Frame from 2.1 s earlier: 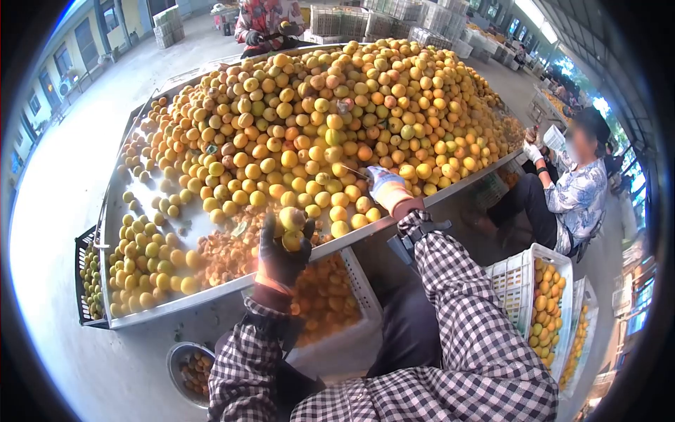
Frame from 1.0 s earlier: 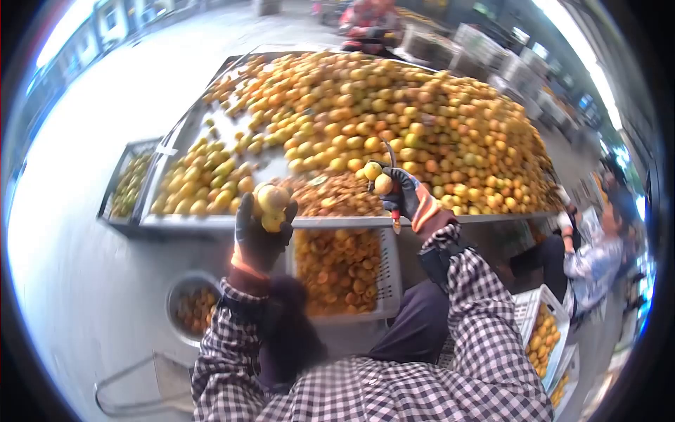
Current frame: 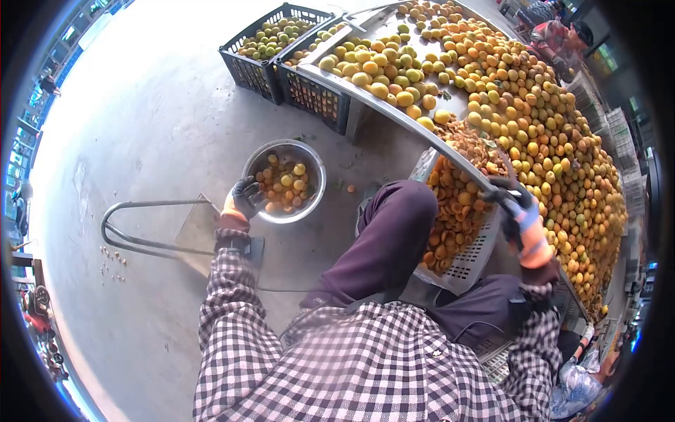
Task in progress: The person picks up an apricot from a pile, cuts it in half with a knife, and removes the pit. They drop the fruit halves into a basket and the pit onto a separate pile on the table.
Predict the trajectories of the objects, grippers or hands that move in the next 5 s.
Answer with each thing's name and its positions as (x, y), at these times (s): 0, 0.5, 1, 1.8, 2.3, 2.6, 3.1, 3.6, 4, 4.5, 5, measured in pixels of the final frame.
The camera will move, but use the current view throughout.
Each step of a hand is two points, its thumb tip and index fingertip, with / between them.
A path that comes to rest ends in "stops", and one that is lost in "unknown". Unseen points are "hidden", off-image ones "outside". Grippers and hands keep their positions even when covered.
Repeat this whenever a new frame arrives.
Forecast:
curved knife with red handle: (514, 185) (562, 270) (571, 227) (553, 206) (544, 203) (546, 199) (556, 189) (547, 188) stops
orange-yellow apricot: hidden hidden hidden hidden hidden (542, 196) (558, 174) (558, 175) (559, 177) (555, 171) (555, 172)
left hand: (246, 179)/(254, 178) (329, 122)/(340, 118) (554, 189)/(554, 190) (530, 203)/(535, 196) (531, 209)/(534, 202) (533, 197)/(536, 187) (561, 182)/(557, 170) (563, 183)/(558, 170) (563, 185)/(559, 173) (561, 177)/(554, 170) (559, 179)/(555, 167)
right hand: (501, 195)/(494, 183) (558, 274)/(560, 266) (564, 229)/(564, 226) (548, 207)/(549, 205) (537, 207)/(542, 205) (541, 197)/(544, 197) (554, 196)/(556, 191) (541, 201)/(549, 189) (538, 197)/(544, 187) stops

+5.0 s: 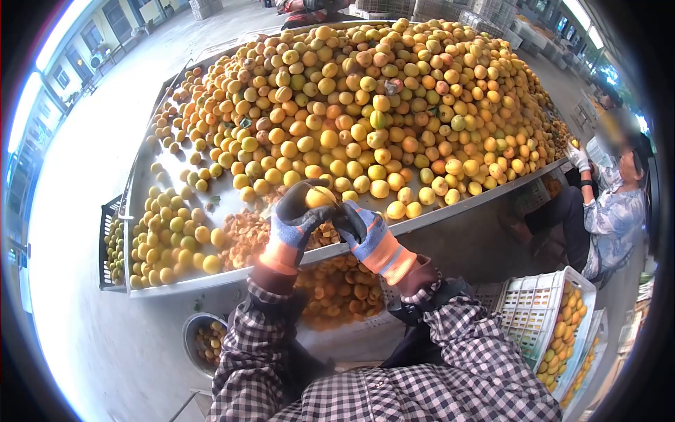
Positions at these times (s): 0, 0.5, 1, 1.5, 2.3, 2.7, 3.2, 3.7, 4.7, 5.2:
curved knife with red handle: (337, 206) (338, 205) (339, 215) (340, 227) (413, 198) (408, 192) (400, 183) (395, 179) (422, 170) (404, 179)
orange-yellow apricot: (321, 198) (323, 199) (327, 207) (328, 216) (341, 235) hidden hidden hidden (360, 222) (361, 218)
left hand: (329, 207)/(323, 182) (324, 202)/(325, 189) (326, 212)/(331, 200) (336, 223)/(329, 203) (349, 248)/(353, 217) (366, 244)/(360, 221) (367, 241)/(366, 224) (369, 243)/(368, 229) (374, 226)/(372, 210) (372, 223)/(371, 204)
right hand: (339, 229)/(339, 205) (336, 224)/(339, 212) (337, 233)/(343, 209) (335, 238)/(333, 208) (389, 210)/(382, 198) (406, 189)/(395, 169) (390, 206)/(387, 194) (380, 202)/(377, 190) (416, 161)/(402, 165) (409, 162)/(395, 165)

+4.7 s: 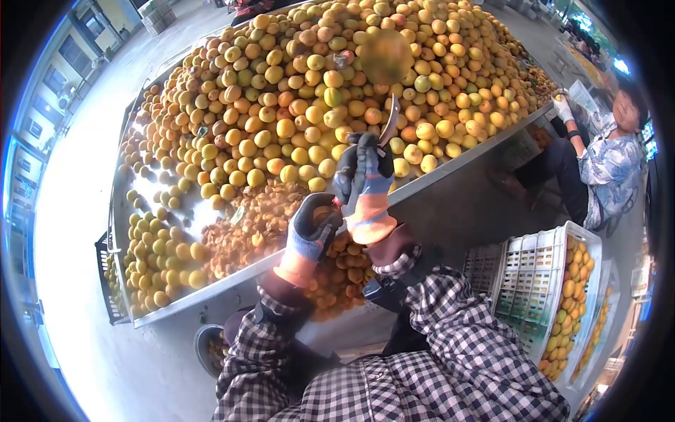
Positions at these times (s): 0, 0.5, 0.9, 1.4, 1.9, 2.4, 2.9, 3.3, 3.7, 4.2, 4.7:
curved knife with red handle: (378, 146) (364, 158) (358, 162) (376, 125) (361, 141) (352, 152) (319, 157) (298, 187) (294, 193) (291, 195) (286, 204)
yellow apricot: hidden hidden hidden (346, 169) (346, 169) (336, 165) (284, 190) (271, 186) (275, 188) (273, 187) (272, 194)
left hand: (338, 216)/(333, 198) (336, 213)/(331, 193) (330, 211)/(330, 190) (290, 197)/(283, 184) (343, 239)/(354, 224) (331, 222)/(326, 201) (278, 197)/(283, 180) (260, 194)/(273, 172) (265, 197)/(279, 178) (261, 189)/(278, 175) (256, 194)/(272, 181)
right hand: (368, 138)/(354, 145) (367, 138)/(351, 144) (357, 143)/(348, 153) (366, 111)/(362, 116) (364, 158)/(366, 138) (335, 179)/(337, 155) (304, 185)/(300, 163) (300, 206)/(301, 184) (295, 214)/(292, 187) (298, 215)/(295, 189) (293, 223)/(288, 198)

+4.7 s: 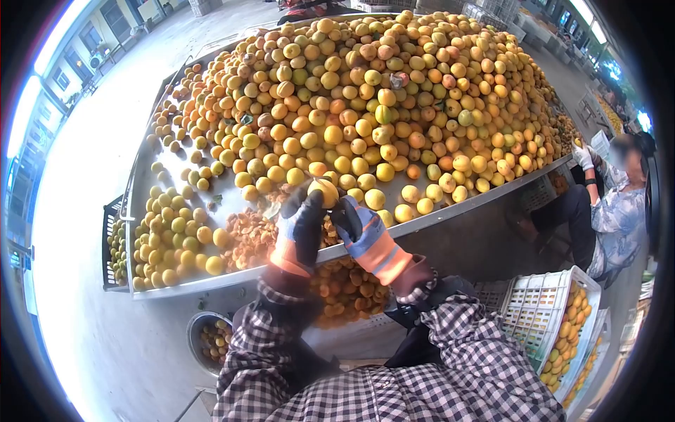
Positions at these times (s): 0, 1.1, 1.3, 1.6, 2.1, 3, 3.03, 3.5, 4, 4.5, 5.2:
curved knife with red handle: (333, 207) (338, 200) (346, 198) (348, 201) (340, 204) (366, 229) (373, 212) (424, 169) (419, 171) (406, 168) (403, 172)
yellow apricot: (323, 194) (322, 191) (331, 189) (333, 188) (326, 192) (318, 192) (320, 193) (364, 223) stops
left hand: (311, 191)/(325, 182) (320, 192)/(329, 187) (335, 195)/(334, 183) (345, 197)/(339, 176) (335, 199)/(333, 177) (327, 200)/(326, 174) (331, 203)/(328, 176) (375, 231)/(376, 214) (376, 234)/(374, 215) (375, 235)/(375, 214) (363, 226)/(364, 204)
right hand: (336, 226)/(336, 202) (337, 221)/(341, 196) (343, 216)/(350, 185) (341, 214)/(346, 176) (331, 218)/(331, 185) (360, 234)/(341, 217) (361, 222)/(345, 206) (412, 165)/(394, 160) (408, 167)/(389, 162) (393, 163)/(377, 163) (408, 153)/(393, 164)

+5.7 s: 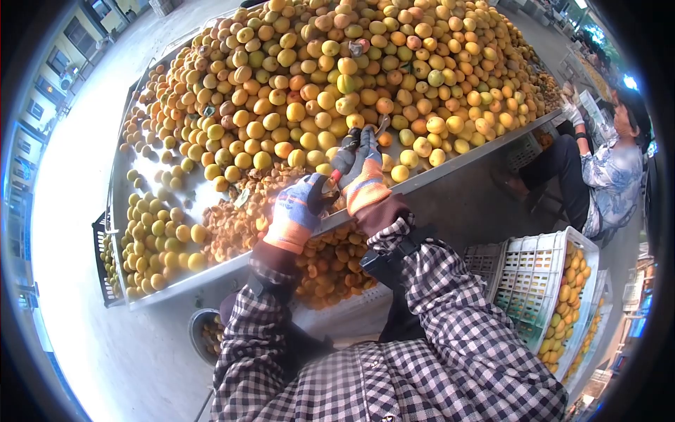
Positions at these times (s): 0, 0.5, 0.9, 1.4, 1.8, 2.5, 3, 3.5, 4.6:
curved knife with red handle: (364, 148) (337, 134) (379, 128) (361, 152) (344, 157) (329, 178) (318, 169) (313, 175) (303, 188)
yellow apricot: (329, 195) (295, 179) (345, 238) hidden hidden hidden hidden hidden hidden
greenish-yellow apricot: (331, 170) (331, 170) (331, 170) (331, 170) (319, 173) (287, 192) (262, 192) (258, 196) (245, 191)
left hand: (328, 201)/(326, 179) (301, 181)/(294, 154) (347, 225)/(354, 216) (325, 197)/(329, 186) (315, 190)/(309, 174) (308, 187)/(306, 167) (291, 184)/(298, 162) (295, 192)/(293, 159) (276, 185)/(282, 161)
right hand: (366, 124)/(355, 134) (315, 141)/(319, 136) (370, 135)/(378, 119) (357, 173)/(360, 144) (333, 180)/(334, 157) (317, 193)/(308, 167) (322, 181)/(321, 162) (318, 198)/(313, 180) (302, 210)/(301, 190)

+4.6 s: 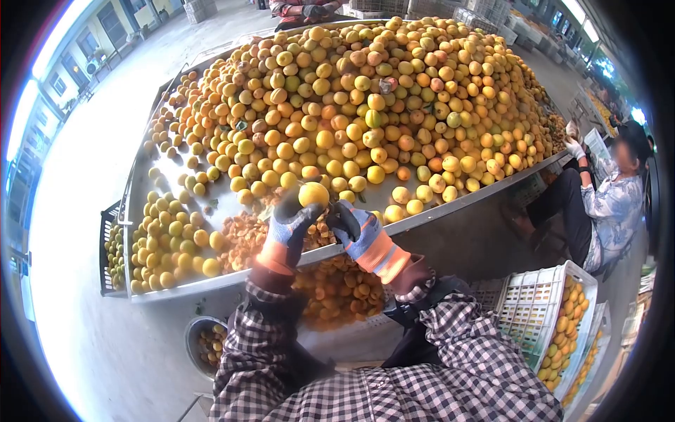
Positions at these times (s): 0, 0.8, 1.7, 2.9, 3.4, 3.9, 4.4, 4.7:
curved knife with red handle: (333, 209) (333, 209) (327, 213) (335, 204) (344, 209) (354, 216) (393, 181) (422, 175)
greenish-yellow apricot: (313, 195) (319, 195) (314, 198) (324, 196) (324, 204) (333, 204) (332, 205) (361, 225)
left hand: (314, 202)/(319, 181) (301, 190)/(331, 194) (293, 190)/(325, 190) (331, 204)/(325, 182) (335, 213)/(330, 192) (330, 219)/(330, 192) (332, 215)/(339, 190) (357, 225)/(364, 212)
right hand: (330, 229)/(330, 210) (328, 223)/(330, 209) (325, 223)/(329, 206) (334, 219)/(341, 181) (326, 228)/(325, 185) (337, 219)/(335, 184) (375, 200)/(365, 186) (418, 158)/(401, 153)

